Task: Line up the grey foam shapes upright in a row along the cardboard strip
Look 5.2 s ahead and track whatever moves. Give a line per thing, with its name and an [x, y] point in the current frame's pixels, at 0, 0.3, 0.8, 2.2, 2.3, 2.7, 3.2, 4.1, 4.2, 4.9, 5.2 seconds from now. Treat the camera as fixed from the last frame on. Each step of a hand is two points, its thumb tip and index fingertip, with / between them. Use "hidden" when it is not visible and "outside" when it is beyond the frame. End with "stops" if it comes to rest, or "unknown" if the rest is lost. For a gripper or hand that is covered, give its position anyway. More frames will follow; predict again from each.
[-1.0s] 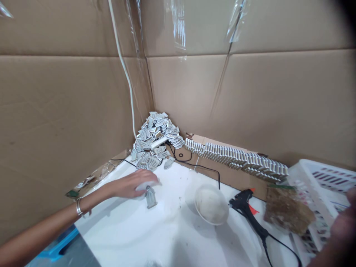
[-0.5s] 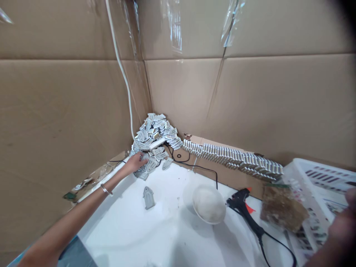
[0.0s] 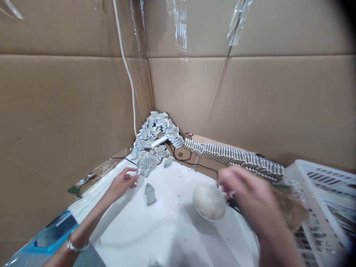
small stack of grey foam shapes: [150, 194] [150, 194] [161, 188] [168, 180] stops
grey foam shape: [137, 175] [141, 187] [163, 181] hidden hidden hidden hidden hidden hidden hidden hidden
left hand: [141, 174]/[137, 172] [138, 185]/[136, 186] [162, 178]/[161, 175] [167, 175]/[165, 164] [164, 161]/[163, 155] [159, 149]/[159, 149] [155, 158]/[154, 153] [163, 183]/[163, 176] [163, 180]/[162, 172] [167, 157]/[167, 153] [167, 156]/[168, 152]
right hand: [202, 178]/[203, 189] [155, 192]/[160, 191] [167, 189]/[170, 190] [172, 202]/[174, 199] [172, 202]/[174, 199] [172, 202]/[174, 198] [172, 200]/[174, 198] [172, 198]/[174, 197] stops

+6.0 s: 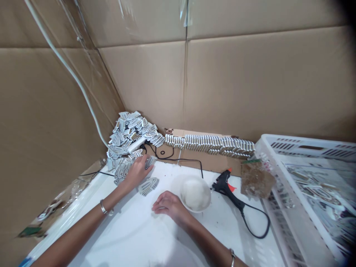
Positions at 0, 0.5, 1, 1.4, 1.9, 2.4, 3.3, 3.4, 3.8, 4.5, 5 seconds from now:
grey foam shape with white edges: [151, 162] [151, 161] [152, 159] [157, 176] [167, 181] [163, 184] hidden hidden hidden hidden hidden
left hand: [151, 165]/[150, 158] [151, 164]/[151, 158] [152, 162]/[151, 156] [151, 177]/[160, 171] [150, 184]/[155, 176] [170, 190]/[168, 181] [143, 186]/[140, 183] [144, 185]/[141, 183] [146, 185]/[142, 184] [149, 188]/[144, 184] [149, 186]/[142, 186]
right hand: [158, 202]/[160, 201] [158, 202]/[160, 201] [158, 203]/[160, 201] [162, 192]/[162, 191] [170, 190]/[170, 190] [169, 194]/[170, 187] [177, 182]/[178, 168] [178, 182]/[178, 168] [178, 182]/[176, 170] stops

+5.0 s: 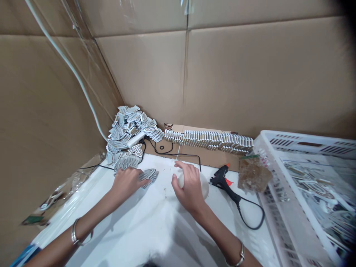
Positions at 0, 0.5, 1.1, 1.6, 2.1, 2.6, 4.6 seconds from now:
small stack of grey foam shapes: [149, 177] [149, 177] [148, 177] [150, 176] [151, 172] [151, 163] [170, 134]
left hand: [148, 179]/[141, 179] [146, 178]/[141, 178] [146, 180]/[141, 178] [147, 181]/[146, 170] [146, 177]/[146, 164] [144, 168]/[147, 156] [173, 138]/[170, 134]
right hand: [177, 176]/[174, 165] [177, 175]/[175, 164] [177, 175]/[175, 164] [177, 175]/[175, 164] [153, 185]/[161, 172] [144, 166]/[158, 160] [169, 131]/[178, 130]

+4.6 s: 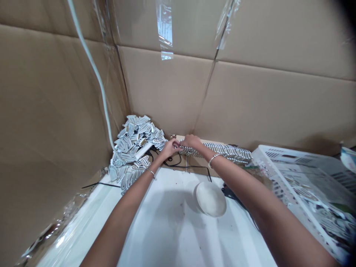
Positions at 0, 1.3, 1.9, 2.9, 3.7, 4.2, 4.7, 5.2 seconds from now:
left hand: [183, 149]/[179, 145] [183, 153]/[181, 145] [176, 141]/[176, 141] [164, 180]/[163, 172] unknown
right hand: [179, 143]/[186, 141] [194, 160]/[193, 147] [202, 153]/[203, 140] [335, 182]/[353, 210] [192, 159]/[188, 162] [190, 156]/[185, 156] [186, 152]/[180, 151] [188, 154]/[181, 153]

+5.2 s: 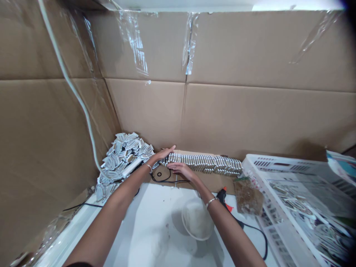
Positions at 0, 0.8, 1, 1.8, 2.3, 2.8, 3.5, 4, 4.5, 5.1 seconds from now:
grey foam shape: hidden hidden hidden [101, 207] [116, 221] [129, 218] [134, 199] hidden hidden hidden
bunch of overlapping grey foam shapes: [117, 200] [117, 200] [117, 200] [117, 200] [117, 200] [117, 200] [119, 197] [114, 196] [109, 194] [110, 194]
left hand: [174, 146]/[174, 155] [137, 187]/[147, 189] [109, 205]/[122, 202] [106, 201]/[104, 205] [113, 223]/[106, 225] [127, 213]/[123, 218] [105, 190]/[105, 196] [106, 194]/[110, 197] [103, 194]/[108, 195] [107, 204]/[107, 190]
right hand: [173, 168]/[167, 168] [217, 189]/[212, 196] [205, 193]/[203, 196] [151, 234]/[148, 241] [123, 226]/[122, 215] [140, 222]/[134, 218] [133, 199]/[134, 195] [124, 196]/[124, 198] [114, 193]/[112, 197] [116, 193]/[118, 193]

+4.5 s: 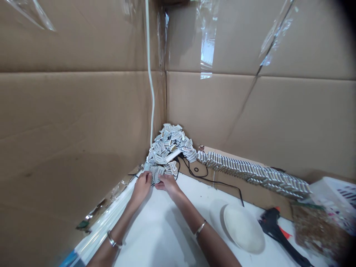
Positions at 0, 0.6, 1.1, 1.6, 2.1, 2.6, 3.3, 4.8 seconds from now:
left hand: [151, 173]/[153, 175] [153, 183]/[153, 171] [153, 181]/[150, 171] [149, 169]/[147, 169] [146, 170]/[147, 176] [152, 172]/[150, 170] [146, 173]/[145, 176] [147, 181]/[146, 185]

